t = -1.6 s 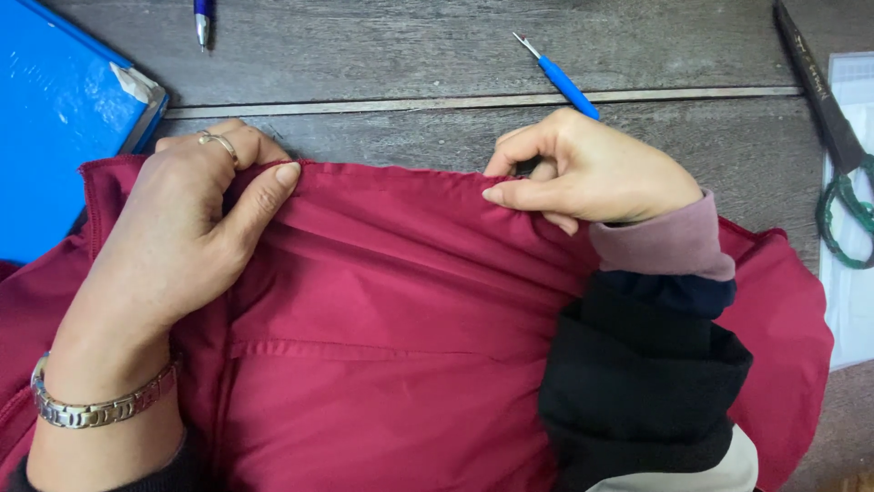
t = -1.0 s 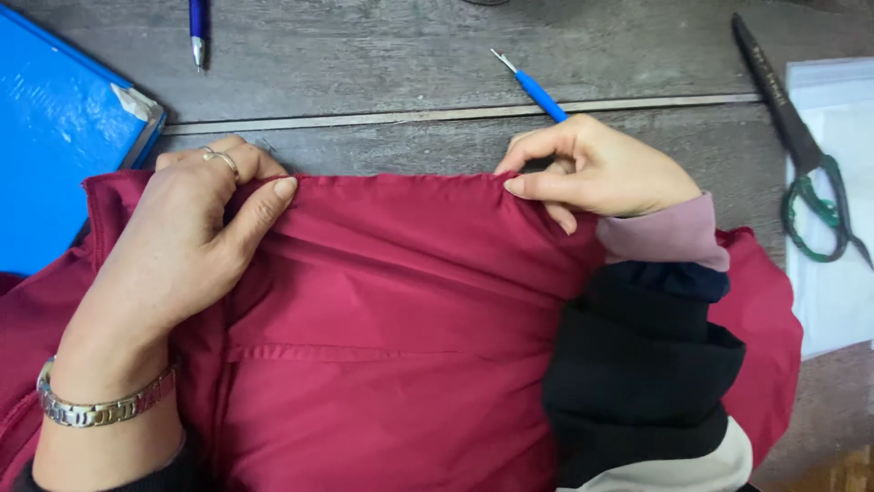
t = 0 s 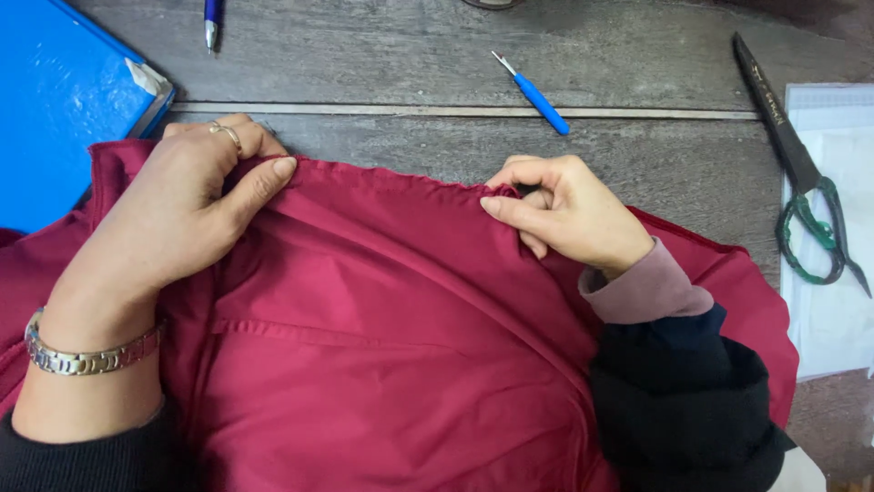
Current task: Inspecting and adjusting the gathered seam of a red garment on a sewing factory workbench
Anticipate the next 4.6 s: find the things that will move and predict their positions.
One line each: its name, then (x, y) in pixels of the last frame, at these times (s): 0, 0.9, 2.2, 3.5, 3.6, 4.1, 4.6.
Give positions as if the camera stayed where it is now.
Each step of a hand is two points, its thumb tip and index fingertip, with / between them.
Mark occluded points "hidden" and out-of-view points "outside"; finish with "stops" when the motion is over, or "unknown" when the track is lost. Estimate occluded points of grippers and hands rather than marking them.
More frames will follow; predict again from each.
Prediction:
red garment: (382, 328) (378, 334) (376, 331) (376, 334) (377, 334) (372, 332) (367, 335)
left hand: (291, 164)/(284, 184) (290, 169)/(285, 186) (285, 162)/(282, 182) (284, 160)/(284, 180) (283, 160)/(284, 179) (281, 164)/(279, 184) (273, 167)/(273, 184)
right hand: (485, 208)/(489, 209) (513, 199)/(521, 211) (498, 185)/(506, 199) (456, 204)/(459, 203) (459, 200)/(463, 205) (503, 194)/(504, 203) (536, 202)/(534, 207)

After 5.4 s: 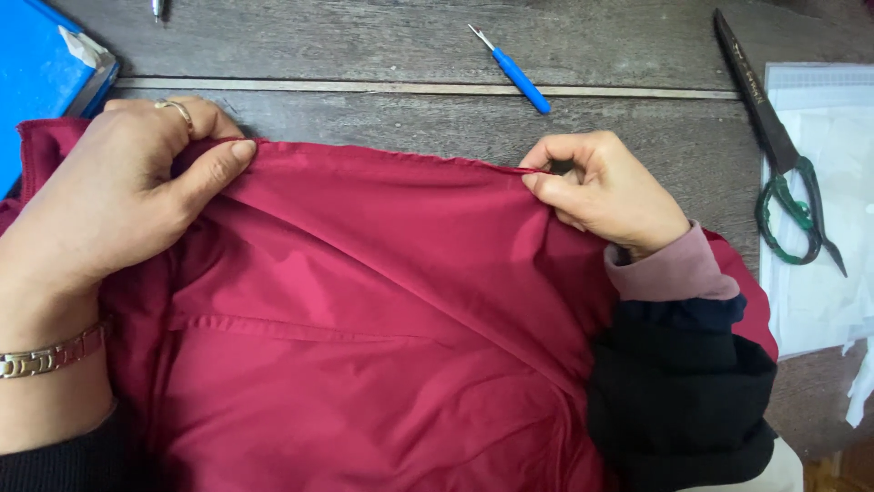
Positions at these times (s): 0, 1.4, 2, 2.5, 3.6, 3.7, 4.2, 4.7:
red garment: (350, 323) (333, 334) (297, 334) (298, 331) (338, 318) stops
left hand: (248, 148)/(248, 166) (253, 147)/(240, 165) (254, 156)/(236, 180) (252, 164)/(235, 184) (260, 157)/(252, 172) stops
right hand: (529, 180)/(527, 190) (504, 161)/(486, 148) (284, 173)/(295, 186) (332, 173)/(341, 185) (465, 162)/(469, 171) (475, 163)/(478, 172) (430, 176)/(418, 180) (395, 176)/(396, 188)

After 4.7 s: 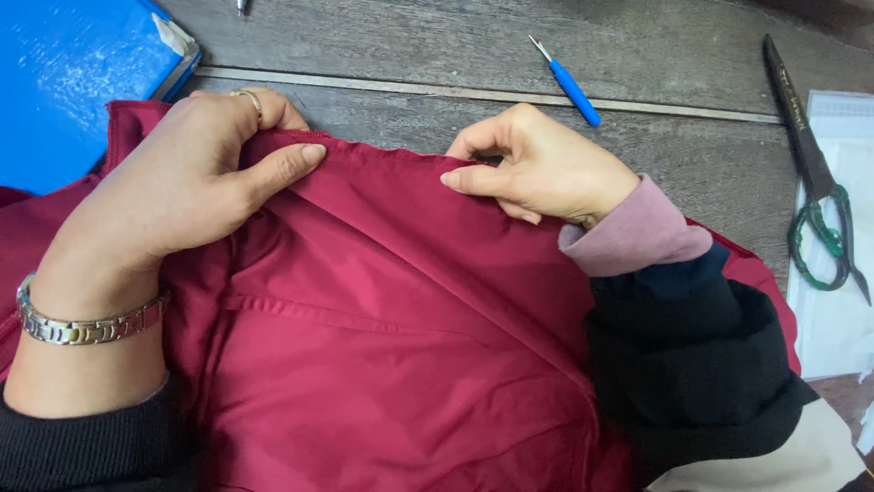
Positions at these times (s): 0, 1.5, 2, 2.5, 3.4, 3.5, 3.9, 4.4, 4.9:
red garment: (380, 317) (393, 314) (387, 314) (390, 314) (393, 314) (393, 313) (379, 320) (375, 322) (399, 318)
left hand: (321, 150)/(308, 168) (313, 151)/(309, 157) (317, 149)/(307, 165) (311, 152)/(303, 163) (318, 149)/(299, 170) (318, 148)/(300, 168) (314, 140)/(311, 157) (305, 132)/(303, 150) (314, 129)/(308, 150)
right hand: (447, 181)/(446, 193) (574, 185)/(567, 196) (496, 187)/(497, 193) (558, 182)/(556, 195) (514, 193)/(508, 183) (496, 189)/(498, 186) (496, 174)/(478, 162) (501, 184)/(495, 190) (594, 200)/(577, 187)

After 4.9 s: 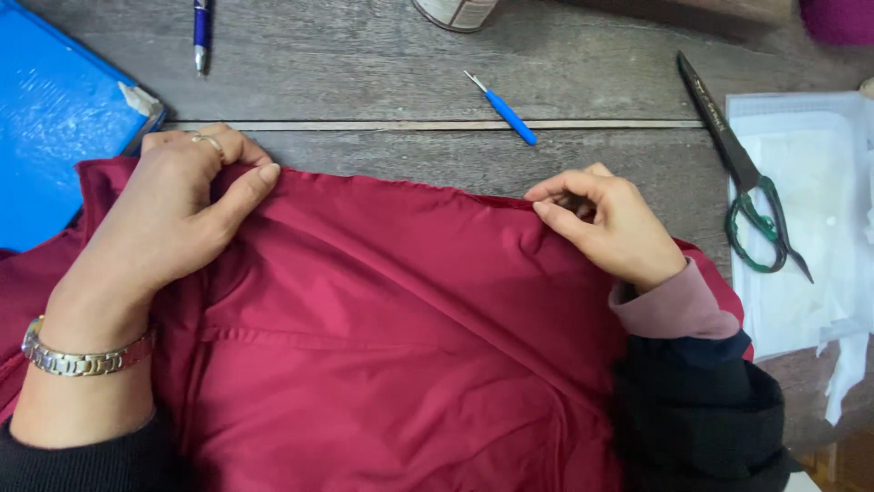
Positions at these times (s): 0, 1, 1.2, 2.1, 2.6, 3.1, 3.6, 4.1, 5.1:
red garment: (369, 335) (361, 347) (360, 346) (369, 363) (372, 363) (399, 378) (373, 361) (367, 359) (296, 337)
left hand: (274, 169)/(270, 187) (302, 167)/(282, 162) (309, 175)/(283, 168) (313, 234)/(320, 193) (304, 257)/(321, 188) (465, 253)/(468, 188) (365, 251)/(332, 182) (330, 237)/(302, 182) (273, 174)/(267, 150)
right hand: (542, 210)/(526, 199) (553, 171)/(566, 192) (554, 165)/(575, 190) (534, 178)/(582, 190) (541, 165)/(580, 186) (540, 168)/(580, 186) (543, 165)/(584, 187) (542, 165)/(581, 187) (351, 151)/(347, 150)

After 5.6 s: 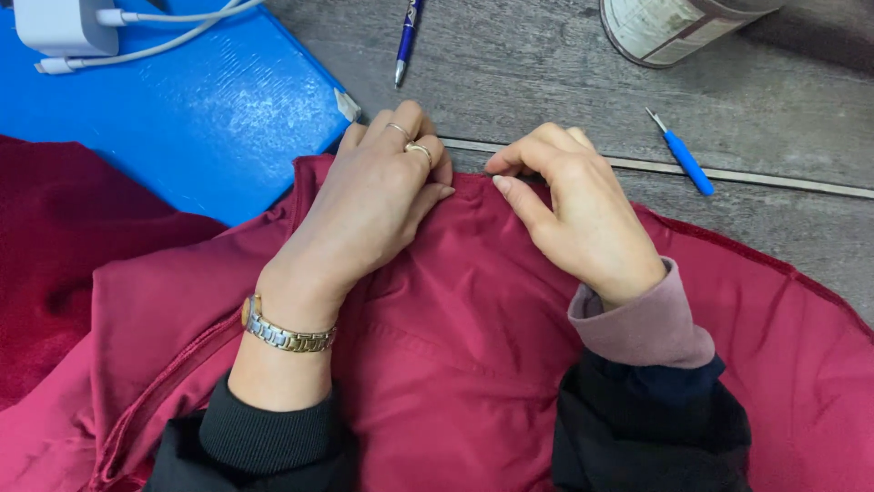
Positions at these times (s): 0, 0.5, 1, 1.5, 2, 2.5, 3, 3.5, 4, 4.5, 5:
left hand: (449, 184)/(437, 187) (445, 177)/(438, 187) (438, 193)/(439, 199) (455, 186)/(437, 192) (447, 200)/(434, 212) (448, 142)/(439, 155) (454, 149)/(441, 163) (446, 148)/(435, 163) (442, 146)/(434, 162) (490, 196)/(463, 205) (488, 194)/(470, 211)
right hand: (500, 180)/(490, 173) (476, 194)/(482, 194) (474, 196)/(470, 189) (472, 193)/(472, 193) (474, 187)/(471, 194) (473, 191)/(472, 195) (472, 196)/(484, 208) (479, 199)/(489, 208) (507, 202)/(505, 211) (516, 205)/(505, 208) (506, 212)/(497, 214)

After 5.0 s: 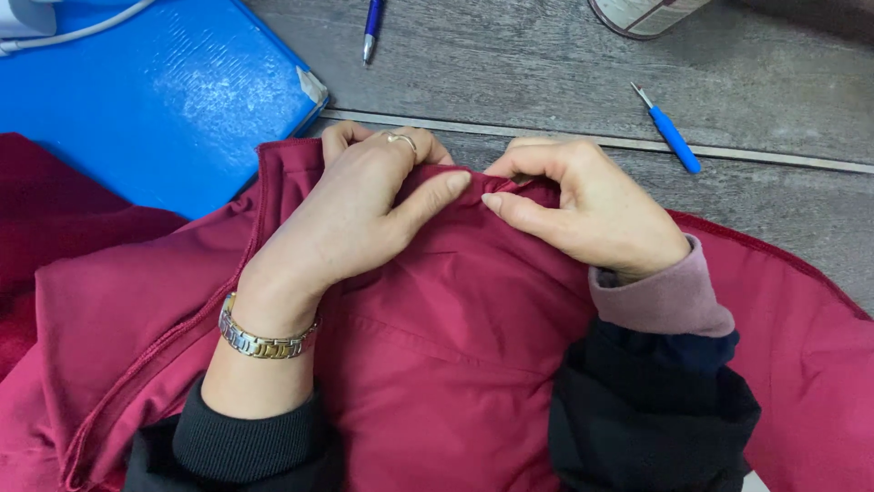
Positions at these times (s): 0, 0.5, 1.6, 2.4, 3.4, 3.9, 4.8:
red garment: (423, 339) (428, 341) (438, 341) (454, 338) (479, 342) (491, 341) (486, 346)
left hand: (467, 180)/(450, 198) (453, 176)/(438, 194) (455, 172)/(422, 199) (457, 173)/(416, 200) (452, 177)/(405, 201) (451, 173)/(398, 197) (454, 179)/(440, 181)
right hand: (487, 198)/(479, 201) (526, 195)/(523, 207) (558, 205)/(545, 205) (603, 205)/(607, 227) (616, 217)/(609, 228) (660, 221)/(655, 235) (668, 231)/(647, 215)

